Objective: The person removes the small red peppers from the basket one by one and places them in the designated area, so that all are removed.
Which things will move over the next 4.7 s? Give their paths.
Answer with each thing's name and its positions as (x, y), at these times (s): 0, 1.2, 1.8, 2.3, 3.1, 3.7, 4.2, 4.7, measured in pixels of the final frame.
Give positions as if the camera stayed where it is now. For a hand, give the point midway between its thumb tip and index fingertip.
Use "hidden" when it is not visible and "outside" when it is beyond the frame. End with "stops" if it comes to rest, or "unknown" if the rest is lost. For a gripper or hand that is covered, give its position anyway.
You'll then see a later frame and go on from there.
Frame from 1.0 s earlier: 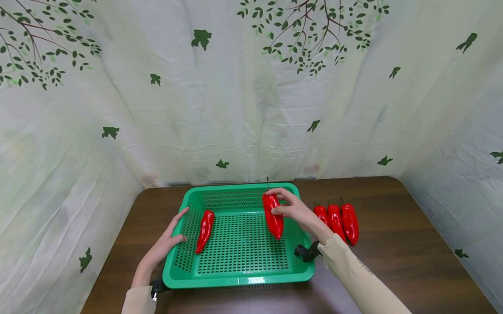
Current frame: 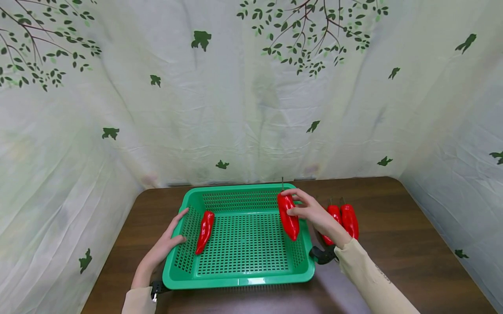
red pepper: (288, 216) (312, 216) (324, 215) (333, 216) (350, 218) (360, 219) (367, 221) (367, 223)
right hand: (277, 203) (301, 201) (314, 201) (324, 202) (340, 204) (351, 204) (357, 206) (357, 209)

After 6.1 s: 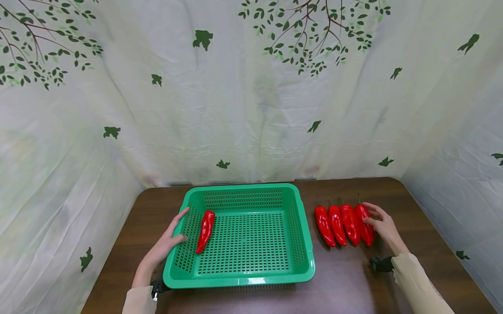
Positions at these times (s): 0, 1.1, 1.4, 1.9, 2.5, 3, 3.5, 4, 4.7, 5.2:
right hand: (357, 211) (346, 200) (336, 198) (324, 197) (307, 195) (289, 194) (267, 196) (252, 198) (238, 203) (231, 206)

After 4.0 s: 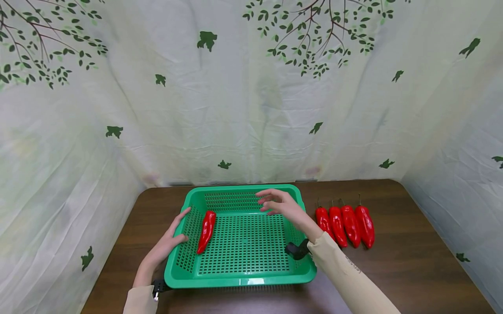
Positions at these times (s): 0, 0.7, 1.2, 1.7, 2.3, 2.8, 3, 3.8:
right hand: (253, 199) (240, 203) (232, 206) (224, 209) (213, 216) (205, 222) (202, 222) (194, 227)

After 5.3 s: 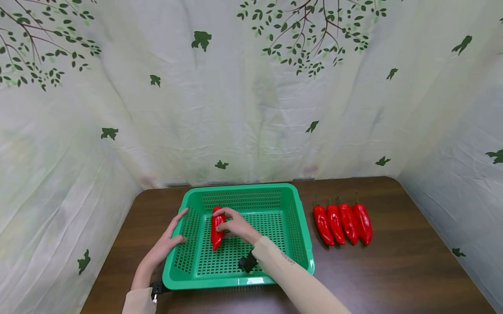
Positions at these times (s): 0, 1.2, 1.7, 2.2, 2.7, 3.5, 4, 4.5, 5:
red pepper: (218, 229) (235, 218) (241, 215) (250, 213) (261, 210) (282, 205) (297, 204) (310, 207) (324, 206)
right hand: (207, 221) (226, 212) (232, 208) (241, 205) (252, 202) (274, 198) (290, 198) (304, 200) (320, 199)

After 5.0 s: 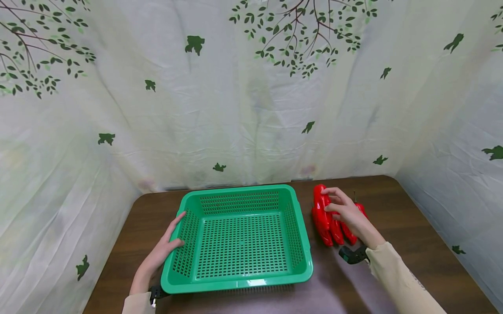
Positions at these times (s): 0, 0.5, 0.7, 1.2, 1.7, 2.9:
red pepper: (321, 207) (336, 206) (341, 206) (355, 208) (367, 211) (376, 218)
right hand: (316, 200) (331, 199) (336, 198) (348, 198) (361, 200) (368, 209)

